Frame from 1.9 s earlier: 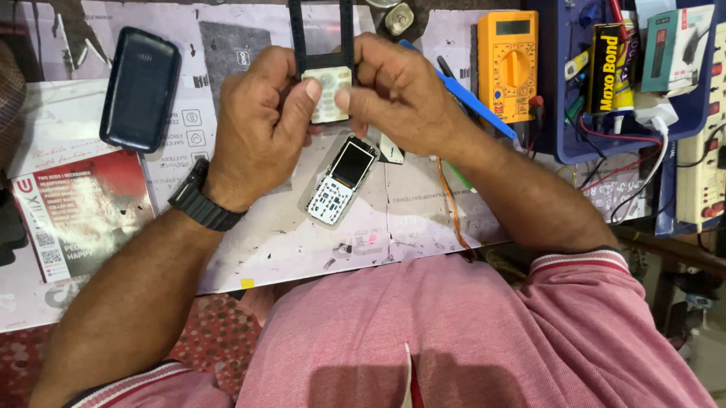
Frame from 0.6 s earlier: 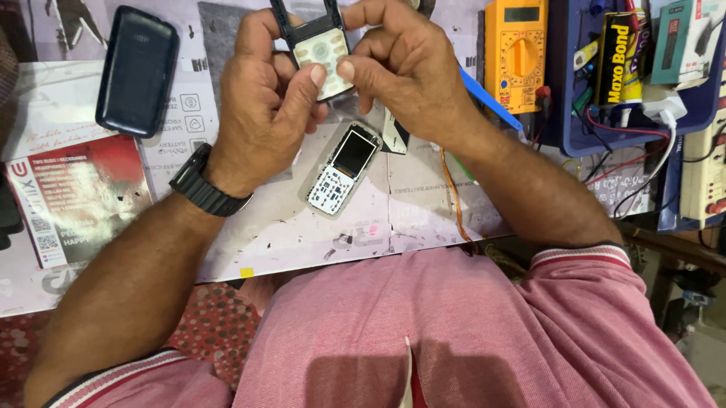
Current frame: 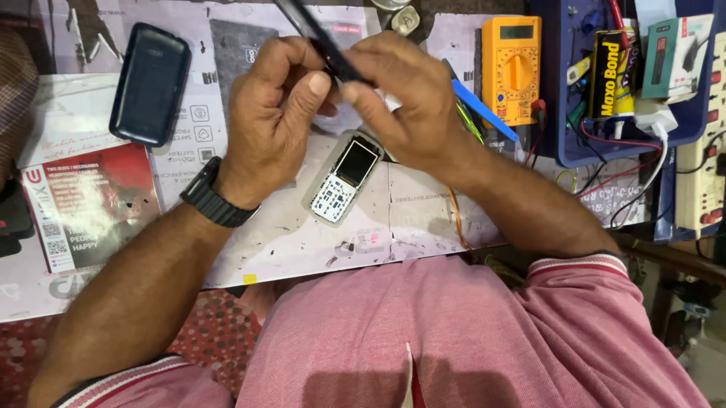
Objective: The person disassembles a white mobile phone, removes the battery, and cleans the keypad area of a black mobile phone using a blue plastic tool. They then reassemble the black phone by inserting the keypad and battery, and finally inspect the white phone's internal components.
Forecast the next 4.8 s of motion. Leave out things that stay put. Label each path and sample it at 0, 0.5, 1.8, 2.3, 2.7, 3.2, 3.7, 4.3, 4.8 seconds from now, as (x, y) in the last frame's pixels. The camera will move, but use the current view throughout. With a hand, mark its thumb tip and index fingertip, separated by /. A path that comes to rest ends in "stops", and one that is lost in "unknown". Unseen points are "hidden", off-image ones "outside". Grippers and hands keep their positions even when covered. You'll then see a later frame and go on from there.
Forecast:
dark phone front housing with keypad: (321, 43) (326, 38) (329, 35) (331, 50) (331, 46) (349, 25) (350, 25) (335, 45) (326, 38)
left hand: (323, 78)/(315, 73) (316, 69)/(315, 69) (296, 60)/(301, 63) (297, 60)/(310, 59) (296, 56)/(305, 57) (305, 67)/(319, 60) (312, 80)/(318, 56) (304, 69)/(316, 55) (300, 58)/(303, 59)
right hand: (346, 92)/(343, 60) (374, 84)/(350, 64) (361, 99)/(350, 68) (356, 112)/(357, 89) (365, 76)/(359, 70) (379, 56)/(372, 48) (380, 59)/(374, 49) (373, 78)/(362, 64) (358, 95)/(344, 72)

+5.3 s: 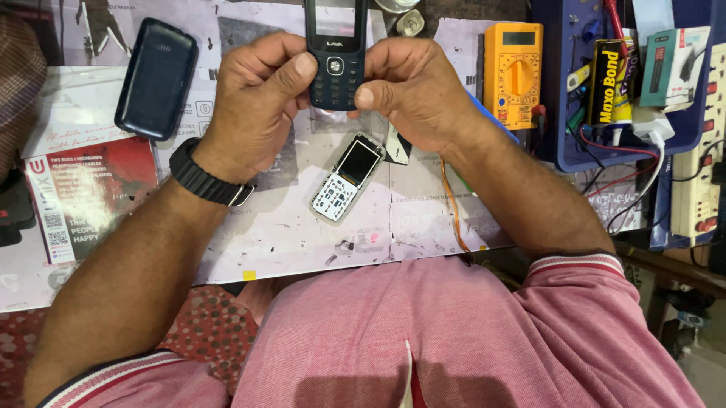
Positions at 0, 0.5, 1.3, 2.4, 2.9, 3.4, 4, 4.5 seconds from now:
dark phone front housing with keypad: (336, 41) (330, 37) (338, 45) hidden hidden hidden (356, 108) (367, 98)
white phone body with screen and circuit board: (347, 178) (347, 178) (347, 178) (347, 178) (347, 178) (339, 163) (279, 129) (301, 94)
left hand: (306, 61)/(321, 60) (305, 58)/(317, 58) (312, 64)/(318, 65) (307, 65)/(310, 65) (312, 124)/(300, 104) (332, 167)/(306, 123) (271, 76)/(262, 67) (291, 73)/(295, 34)
right hand: (364, 95)/(357, 82) (365, 90)/(354, 75) (366, 95)/(359, 81) (335, 89)/(329, 86) (395, 59)/(363, 85) unknown

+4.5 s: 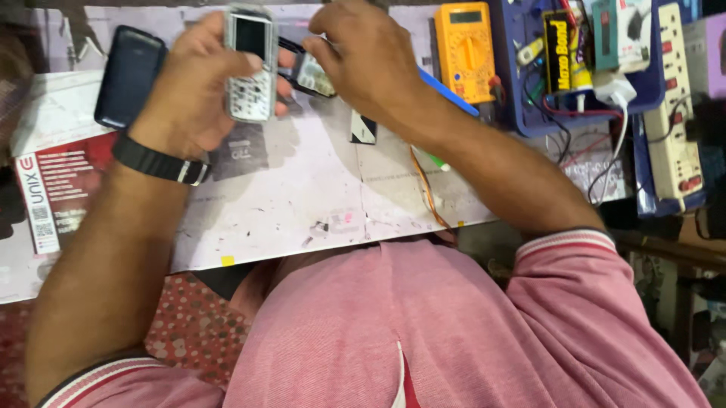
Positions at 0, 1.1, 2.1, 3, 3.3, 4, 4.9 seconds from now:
white phone body with screen and circuit board: (251, 63) (284, 54) (284, 62) (284, 59) stops
left hand: (259, 61)/(262, 26) (295, 80)/outside (295, 78)/(294, 3) (295, 79)/(296, 5) (293, 79)/(295, 7) stops
right hand: (305, 43)/(318, 27) (297, 27)/(299, 44) (284, 29)/(300, 47) (295, 26)/(305, 49) (287, 51)/(291, 43) (281, 43)/(297, 49) (285, 54)/(295, 49)

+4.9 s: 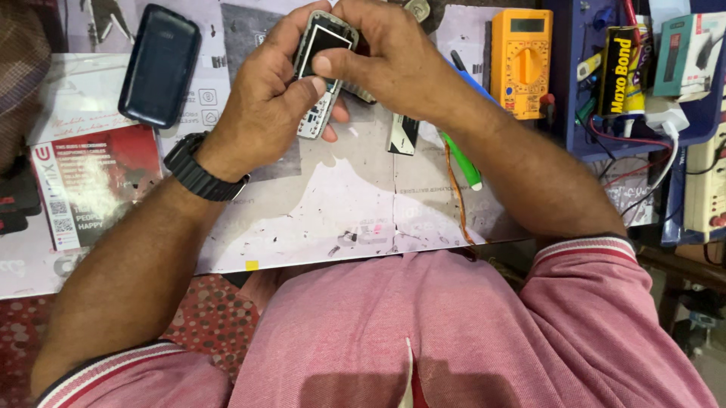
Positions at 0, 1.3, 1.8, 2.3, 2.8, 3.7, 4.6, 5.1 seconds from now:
white phone body with screen and circuit board: (322, 75) (315, 65) (307, 60) (306, 60) (305, 58) (301, 61) (311, 68) (289, 44)
left hand: (315, 82)/(325, 7) (314, 74)/outside (310, 69)/outside (304, 61)/outside (288, 48)/outside (285, 52)/(318, 1) (295, 60)/(322, 2) (272, 32)/(303, 2)
right hand: (315, 59)/(325, 52) (323, 13)/(318, 30) (320, 20)/(319, 31) (310, 38)/(310, 27) (299, 47)/(300, 23) (307, 35)/(307, 36) (319, 33)/(320, 49) (365, 51)/(359, 10)

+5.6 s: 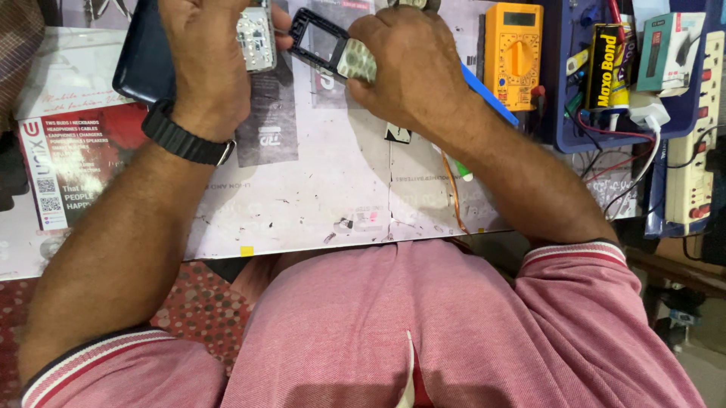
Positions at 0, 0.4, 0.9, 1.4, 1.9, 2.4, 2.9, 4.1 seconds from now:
dark phone front housing with keypad: (335, 49) (340, 44) (337, 45) (347, 57) (360, 59) (377, 90) (371, 42) (333, 59)
white phone body with screen and circuit board: (254, 25) (261, 28) (258, 29) (270, 29) (279, 27) (280, 24) (281, 17) (276, 30)
left hand: outside (287, 3)/outside (293, 17)/(279, 6) (309, 33)/(292, 11) outside/(291, 0) outside (299, 16)/(303, 7) (288, 22)/(306, 9)
right hand: (359, 81)/(359, 35) (369, 82)/(369, 18) (368, 74)/(353, 26) (366, 75)/(340, 50) (401, 49)/(342, 44) (442, 96)/(362, 89) (419, 33)/(356, 43) (345, 106)/(359, 53)

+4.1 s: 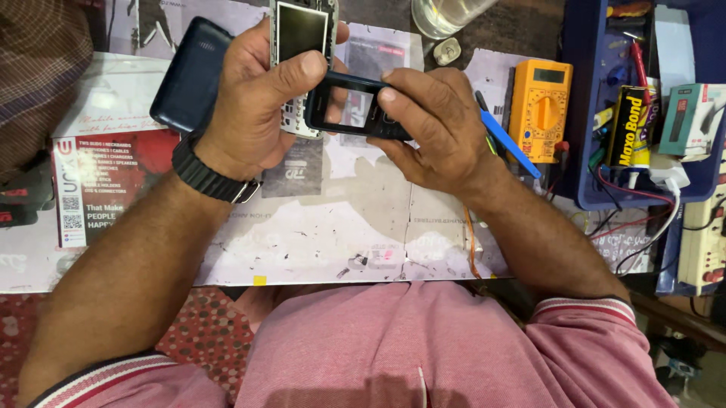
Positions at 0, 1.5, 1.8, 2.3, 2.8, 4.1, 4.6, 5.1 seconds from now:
dark phone front housing with keypad: (365, 108) (406, 46) (399, 43) (385, 58) (371, 56) (358, 65) (379, 70) (374, 76)
white phone body with screen and circuit board: (303, 63) (308, 50) (327, 59) (339, 68) (352, 76) (356, 75) (379, 80) (374, 84)
left hand: (317, 59)/(333, 41) (267, 7)/(333, 23) (301, 35)/(337, 24) (322, 76)/(340, 35) (335, 87)/(347, 41) (358, 92)/(336, 25) (358, 96)/(343, 62) (356, 94)/(345, 67)
right hand: (364, 137)/(387, 94) (457, 37)/(399, 32) (443, 56)/(394, 23) (422, 99)/(383, 47) (403, 115)/(377, 48) (377, 112)/(371, 58) (400, 96)/(399, 57) (395, 100)/(398, 63)

